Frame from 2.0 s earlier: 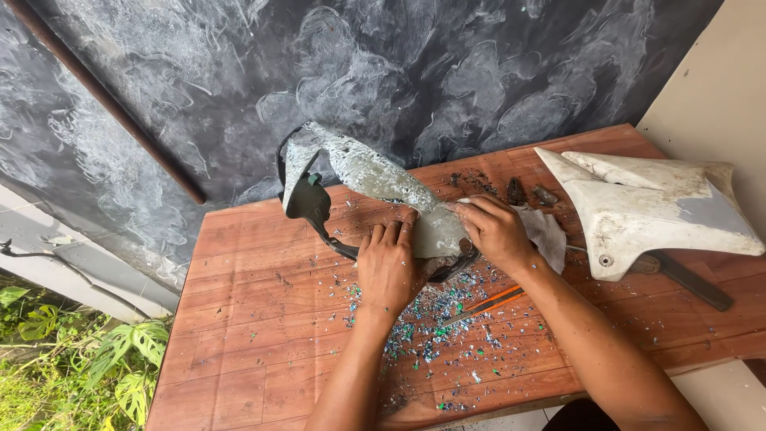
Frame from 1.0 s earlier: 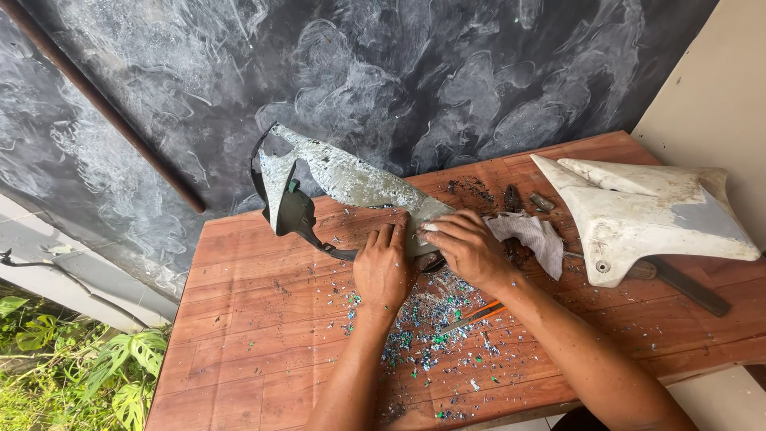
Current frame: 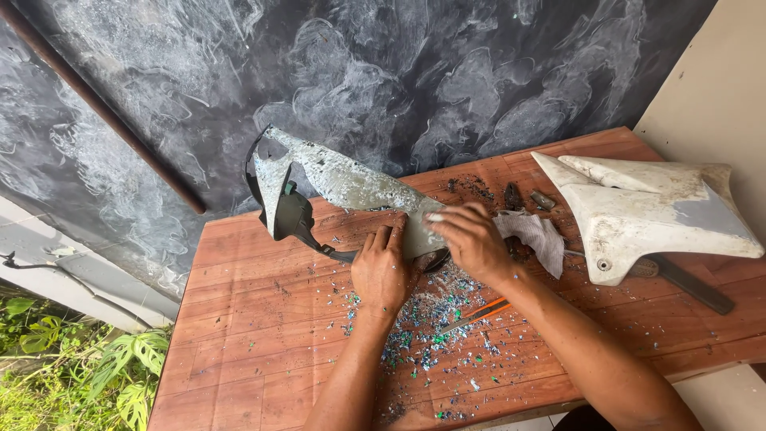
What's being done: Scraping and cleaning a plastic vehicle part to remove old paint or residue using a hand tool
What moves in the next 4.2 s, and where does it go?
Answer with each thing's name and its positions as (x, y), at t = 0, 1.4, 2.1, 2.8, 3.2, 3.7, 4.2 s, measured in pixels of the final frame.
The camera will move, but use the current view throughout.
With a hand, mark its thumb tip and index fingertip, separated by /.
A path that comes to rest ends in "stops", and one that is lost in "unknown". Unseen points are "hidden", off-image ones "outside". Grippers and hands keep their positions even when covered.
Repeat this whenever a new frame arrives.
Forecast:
small gray piece of sandpaper: (432, 218) (445, 201) (430, 219) (427, 221) (426, 218) (445, 205) (439, 219)
right hand: (437, 231)/(428, 227) (449, 211)/(442, 208) (434, 233)/(428, 228) (431, 231)/(423, 230) (432, 230)/(424, 228) (450, 217)/(439, 214) (444, 234)/(434, 230)

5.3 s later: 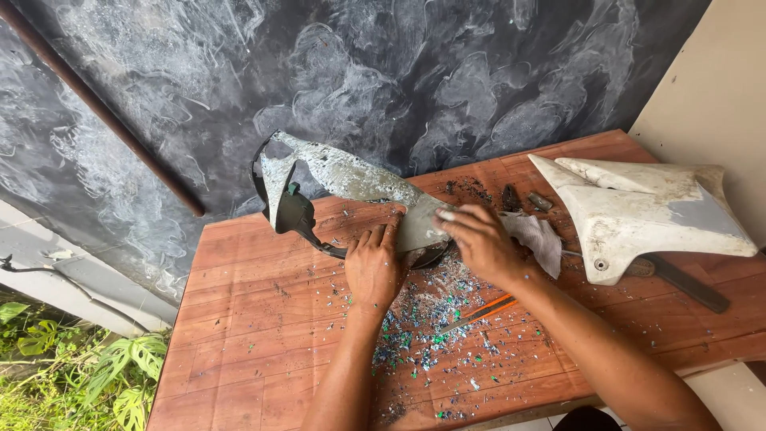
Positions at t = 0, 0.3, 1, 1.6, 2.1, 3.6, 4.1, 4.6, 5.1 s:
small gray piece of sandpaper: (443, 214) (455, 207) (427, 228) (477, 209) (477, 264) stops
white rag: (537, 238) (537, 238) (537, 238) (537, 238) (521, 236) (402, 215) (408, 228) (480, 198) (379, 216)
left hand: (413, 255)/(397, 217) (412, 255)/(399, 216) (411, 253)/(399, 213) (411, 255)/(392, 224) (410, 255)/(392, 230) (393, 246)/(386, 227) (390, 247)/(384, 233) (406, 256)/(391, 223) (373, 258)/(365, 225)
right hand: (451, 235)/(441, 226) (466, 222)/(453, 216) (437, 242)/(423, 238) (487, 216)/(474, 204) (505, 223)/(515, 196) (395, 273)/(386, 224) (401, 292)/(388, 247) (489, 196)/(495, 179) (378, 285)/(368, 249)

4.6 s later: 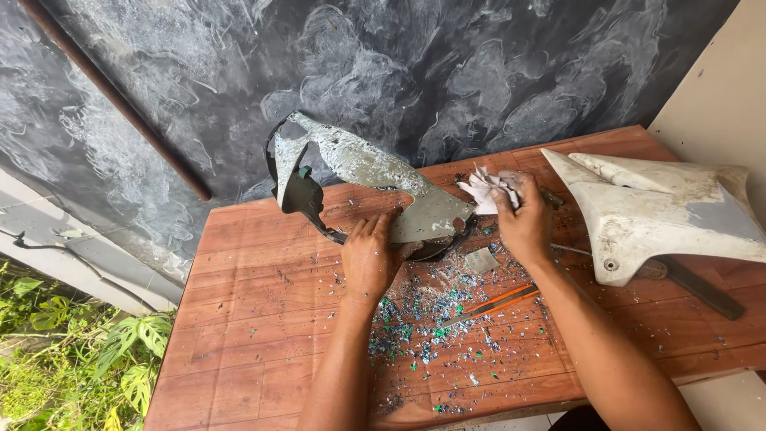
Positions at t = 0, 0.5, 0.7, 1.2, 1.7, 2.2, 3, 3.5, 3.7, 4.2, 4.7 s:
small gray piece of sandpaper: (481, 260) (481, 260) (481, 260) (481, 260) (481, 260) (481, 260) (449, 234) (448, 232) (440, 226) (437, 218) (435, 216)
white rag: (491, 192) (385, 206) (436, 194) (444, 201) (471, 203) (511, 213) (528, 223) stops
left hand: (411, 248)/(397, 213) (378, 248)/(371, 214) (402, 240)/(382, 206) (413, 240)/(393, 216) (435, 251)/(405, 212) (419, 257)/(401, 215) (422, 253)/(398, 211) (424, 251)/(400, 207) stops
right hand: (500, 190)/(507, 173) (382, 275)/(372, 239) (426, 239)/(417, 202) (450, 218)/(438, 200) (479, 208)/(469, 193) (513, 219)/(508, 209) (445, 239)/(450, 228) (445, 235)/(452, 228) (436, 227)/(448, 227) stops

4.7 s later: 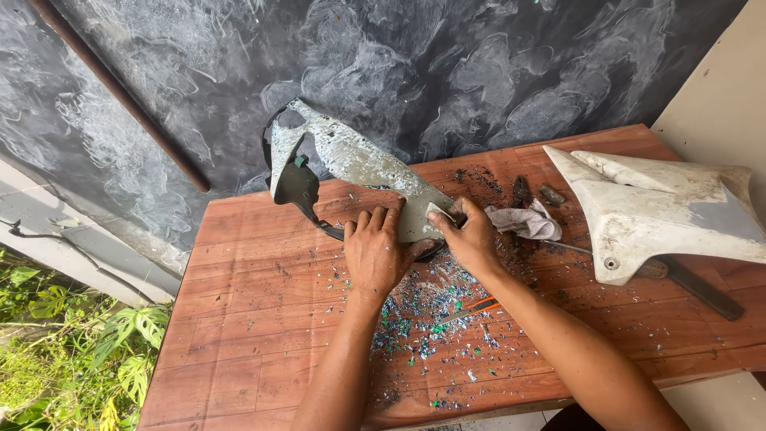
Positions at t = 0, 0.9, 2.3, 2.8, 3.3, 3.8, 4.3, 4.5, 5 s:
small gray piece of sandpaper: (436, 213) (437, 208) (434, 215) (433, 220) (443, 229) (445, 224) (443, 220) (436, 208) (431, 216)

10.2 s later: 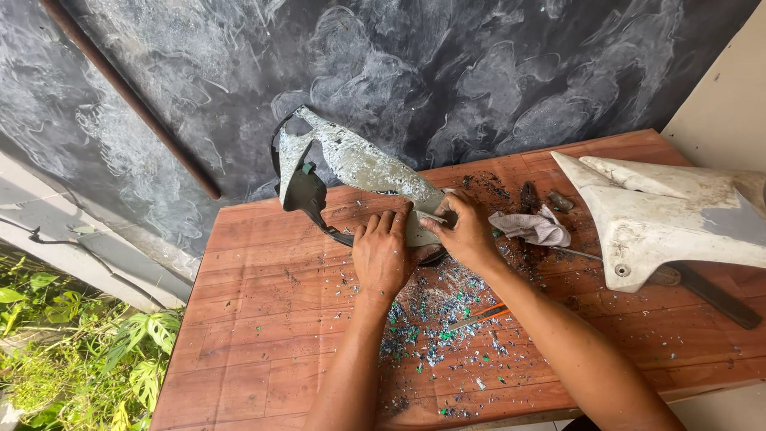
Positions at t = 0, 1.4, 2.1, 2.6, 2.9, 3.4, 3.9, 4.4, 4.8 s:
gray plastic fairing with flaking paint: (367, 168) (366, 169) (366, 167) (366, 169) (366, 169) (367, 169) (367, 176) (363, 182) (359, 186)
small gray piece of sandpaper: (426, 218) (440, 235) (452, 231) (449, 212) (451, 212) (454, 216) (458, 221) (446, 224) (461, 239)
left hand: (431, 250)/(408, 205) (426, 251)/(408, 204) (429, 250)/(409, 206) (430, 250)/(409, 206) (430, 249)/(409, 206) (431, 250)/(409, 207) (431, 265)/(407, 220) (458, 268)/(402, 224) (446, 271)/(399, 233)
right hand: (424, 219)/(440, 218) (432, 241)/(447, 229) (446, 235)/(457, 227) (446, 216)/(458, 215) (447, 217)/(455, 212) (449, 220)/(458, 213) (454, 230)/(454, 211) (439, 231)/(436, 219) (456, 245)/(444, 222)

